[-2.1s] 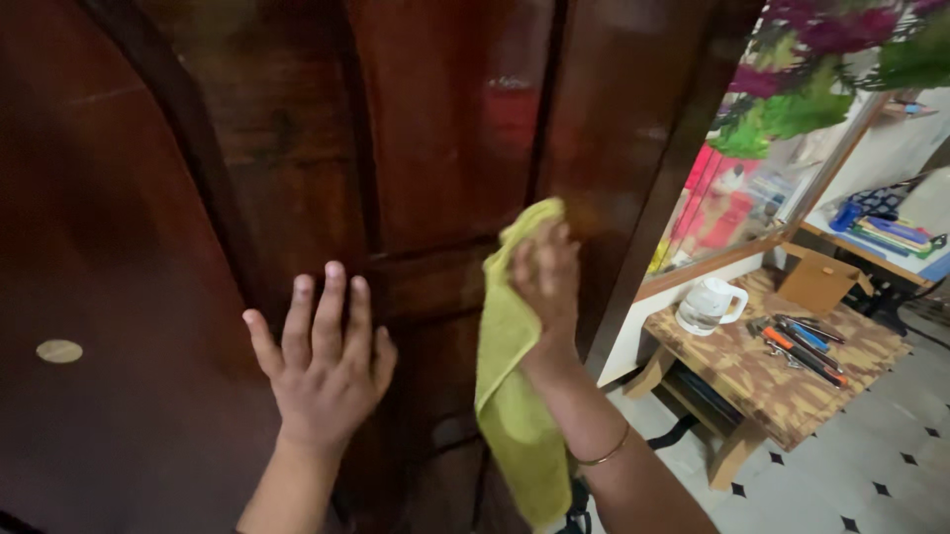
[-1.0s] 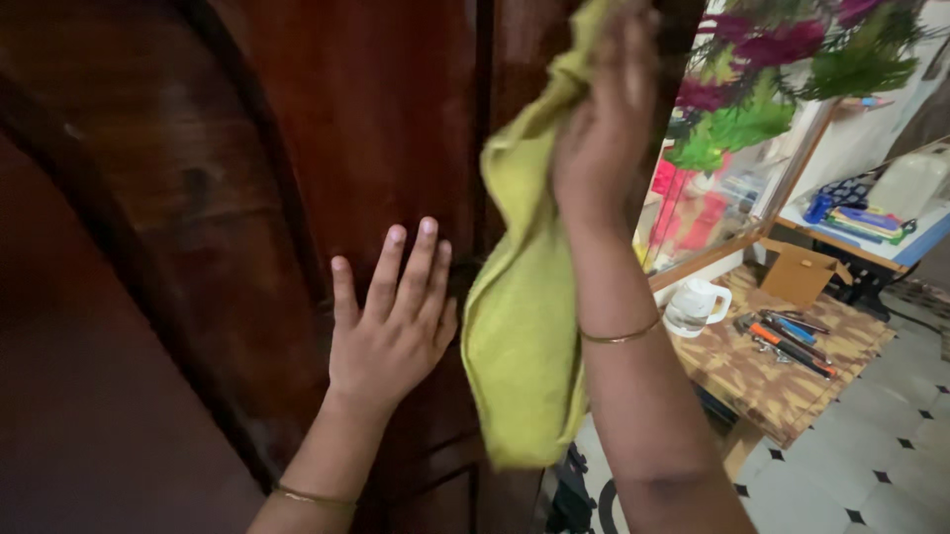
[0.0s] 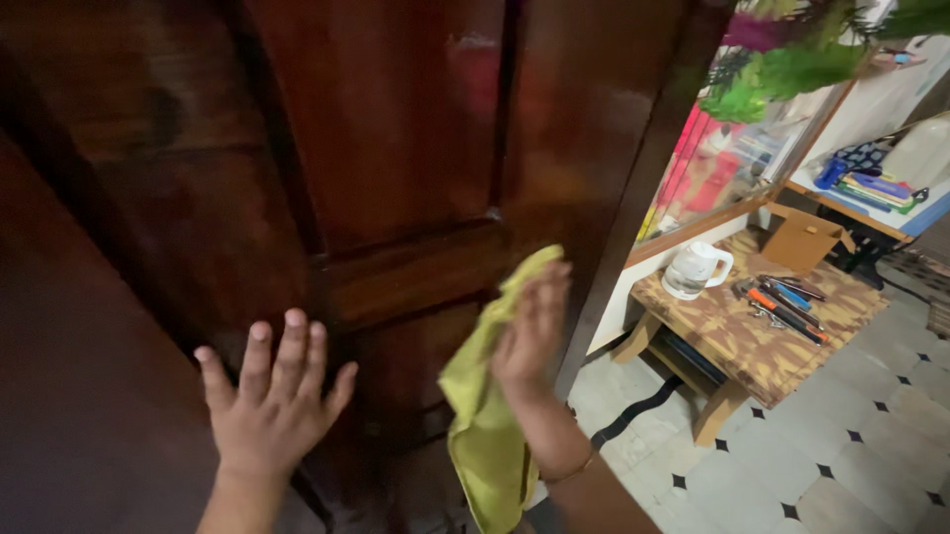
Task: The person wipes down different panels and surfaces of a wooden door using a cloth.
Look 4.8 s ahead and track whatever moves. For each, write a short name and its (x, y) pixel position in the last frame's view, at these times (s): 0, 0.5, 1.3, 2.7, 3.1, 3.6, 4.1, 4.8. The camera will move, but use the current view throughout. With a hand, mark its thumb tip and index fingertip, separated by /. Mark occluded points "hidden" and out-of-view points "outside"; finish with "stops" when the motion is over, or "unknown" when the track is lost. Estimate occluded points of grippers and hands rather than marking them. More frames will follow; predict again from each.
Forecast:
yellow-green cloth: (490, 400) (496, 387) (358, 477) (406, 433) (421, 424) (427, 431) (377, 404) (389, 458)
left hand: (349, 367)/(317, 313) (356, 378)/(320, 335) (357, 407)/(338, 365) (355, 421)/(352, 379) (354, 413)/(353, 371) (352, 420)/(351, 381) (368, 446)/(331, 428) (300, 428)/(260, 385)
right hand: (516, 298)/(539, 267) (560, 287)/(577, 254) (372, 364)/(377, 369) (458, 354)/(447, 314) (475, 345)/(461, 305) (500, 327)/(491, 297) (313, 363)/(276, 351) (334, 458)/(302, 441)

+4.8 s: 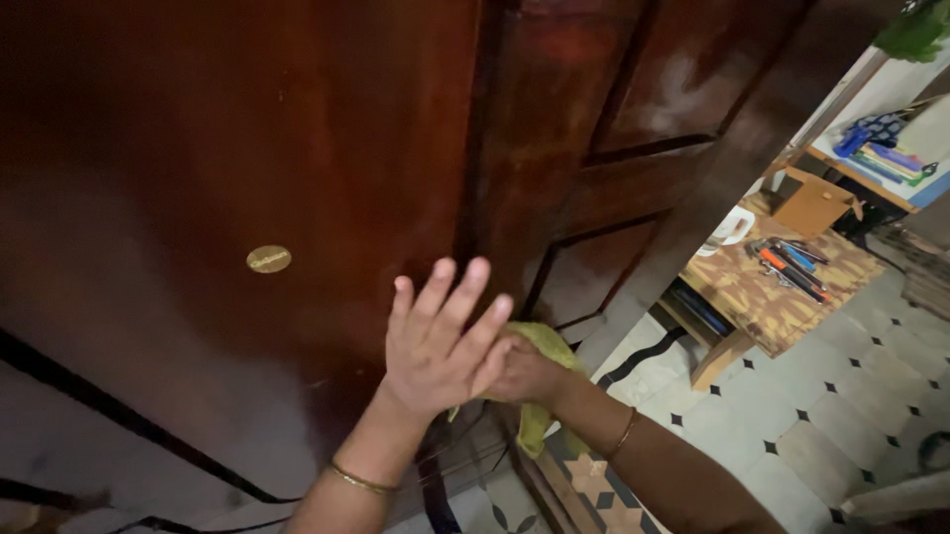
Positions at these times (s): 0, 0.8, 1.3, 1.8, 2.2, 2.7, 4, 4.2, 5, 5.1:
yellow-green cloth: (534, 374) (595, 342) (605, 395) (556, 422) (589, 387) (581, 406) (529, 409) (612, 355) (654, 270) (687, 260)
left hand: (503, 338)/(492, 293) (523, 299)/(510, 258) (505, 311)/(510, 281) (506, 318)/(511, 289) (500, 321)/(509, 292) (500, 321)/(509, 293) (499, 325)/(504, 292) (515, 322)/(504, 293) (579, 306)/(590, 272) (583, 303)/(596, 269)
right hand: (469, 372)/(458, 353) (581, 288)/(640, 261) (604, 342)/(593, 320) (556, 364)/(545, 343) (556, 383)/(541, 347) (630, 331)/(617, 313) (540, 357)/(525, 338) (627, 293)/(629, 274) (674, 205)/(706, 168) (670, 204)/(703, 170)

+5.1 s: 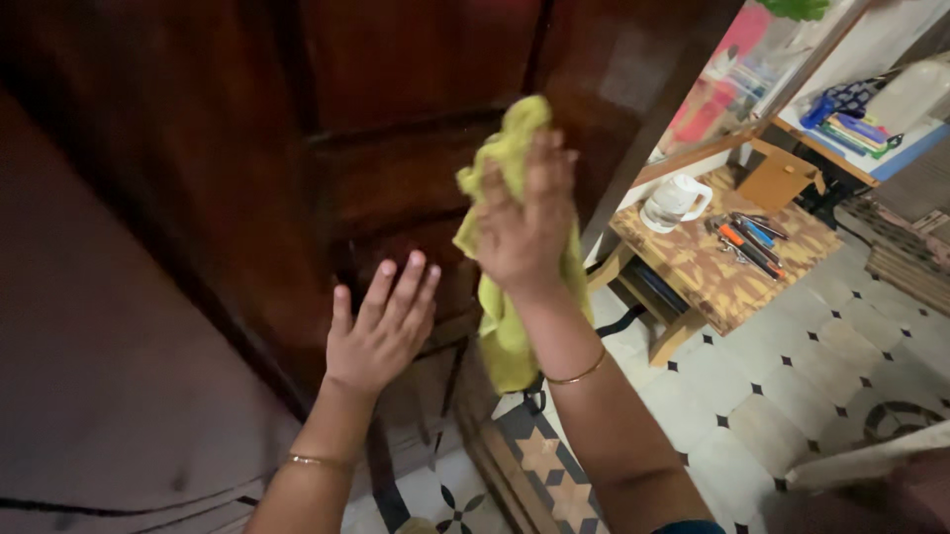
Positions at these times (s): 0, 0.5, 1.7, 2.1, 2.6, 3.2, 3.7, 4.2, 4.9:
yellow-green cloth: (512, 252) (471, 347) (475, 394) (394, 424) (467, 332) (388, 319) (402, 312) (393, 285) (374, 292)
left hand: (426, 298)/(431, 263) (419, 301)/(431, 264) (366, 353)/(340, 313) (349, 358)/(334, 315) (341, 364)/(327, 317) (335, 357)/(295, 314) (338, 357)/(293, 318) (341, 357)/(291, 320) (347, 266)/(320, 203)
right hand: (502, 190)/(509, 152) (477, 294)/(496, 265) (449, 340)/(436, 331) (410, 362)/(397, 352) (443, 267)/(454, 229) (360, 260)/(338, 239) (425, 222)/(391, 205) (423, 178)/(377, 142) (352, 187)/(322, 174)

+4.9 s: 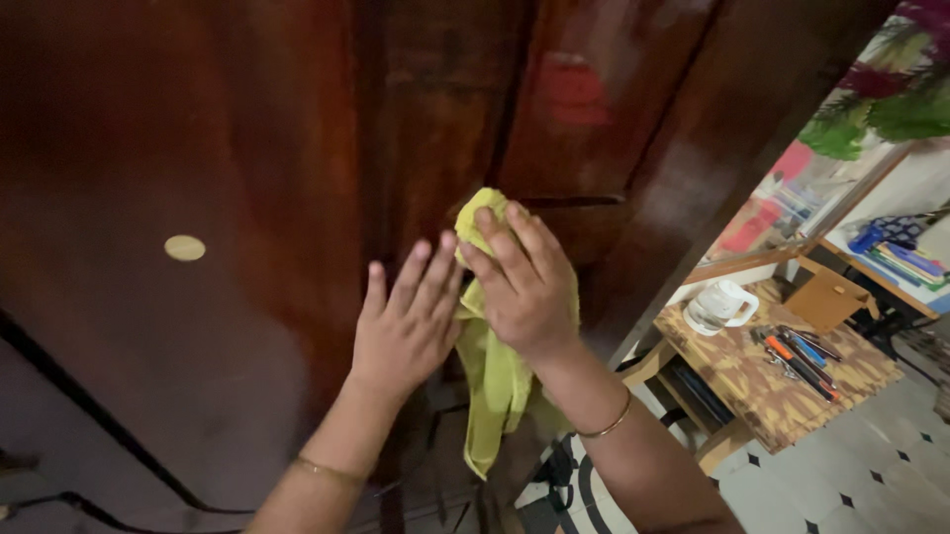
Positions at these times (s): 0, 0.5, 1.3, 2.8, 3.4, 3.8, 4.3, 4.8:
yellow-green cloth: (502, 334) (556, 331) (639, 201) (539, 196) (504, 209) (482, 348) (438, 383) (423, 376)
left hand: (462, 313)/(456, 259) (487, 277)/(487, 220) (481, 275)/(479, 220) (470, 280)/(461, 231) (370, 260)/(362, 207) (354, 265)/(358, 211) (312, 337)/(323, 298) (304, 342)/(315, 305)
right hand: (497, 249)/(480, 237) (588, 246)/(580, 223) (750, 24)/outside outside (430, 52)/(382, 28) (404, 297)/(390, 273) (394, 349)/(385, 338) (410, 338)/(386, 322)

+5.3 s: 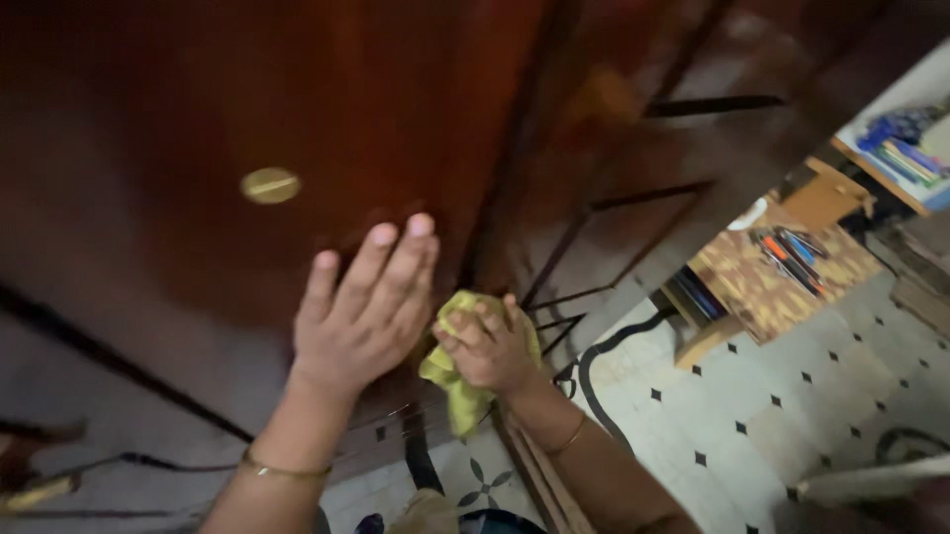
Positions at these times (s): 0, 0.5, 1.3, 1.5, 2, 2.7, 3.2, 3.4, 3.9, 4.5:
yellow-green cloth: (472, 363) (548, 336) (634, 299) (625, 311) (665, 220) (602, 248) (550, 271) (453, 315) (266, 344) (326, 365)
left hand: (415, 275)/(429, 228) (478, 273)/(485, 233) (497, 273)/(497, 232) (497, 273)/(495, 230) (475, 284)/(475, 237) (449, 308)/(457, 260) (271, 327)/(241, 260) (240, 331)/(191, 261) (133, 332)/(102, 260) (91, 342)/(91, 261)
right hand: (452, 345)/(447, 321) (591, 283)/(638, 259) (659, 226)/(690, 200) (677, 230)/(727, 193) (688, 47)/outside (586, 18)/outside outside (353, 21)/outside (2, 95)/outside (326, 252)/(288, 200)

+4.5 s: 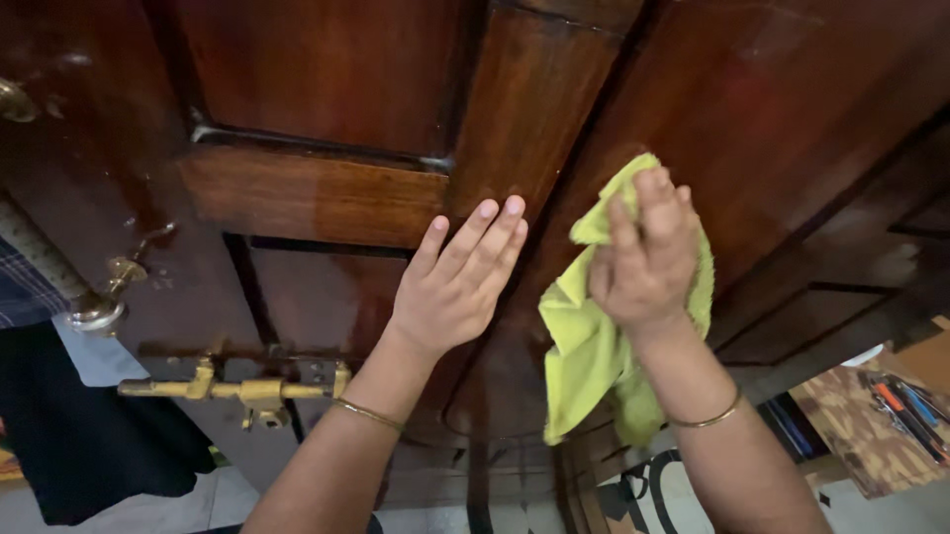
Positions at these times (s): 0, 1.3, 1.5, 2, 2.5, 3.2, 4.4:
yellow-green cloth: (609, 311) (606, 249) (620, 297) (704, 230) (688, 334) (600, 372) (579, 366)
left hand: (497, 262)/(515, 218) (485, 268)/(475, 220) (485, 265)/(473, 217) (541, 267)/(539, 220) (556, 269)/(555, 224) (529, 292)/(537, 259) (532, 288)/(534, 250)
right hand: (626, 241)/(624, 205) (680, 119)/(697, 53) (726, 189)/(780, 144) (780, 120)/(825, 58) (780, 224)/(851, 188) (542, 345)/(536, 330) (593, 334)/(614, 319)

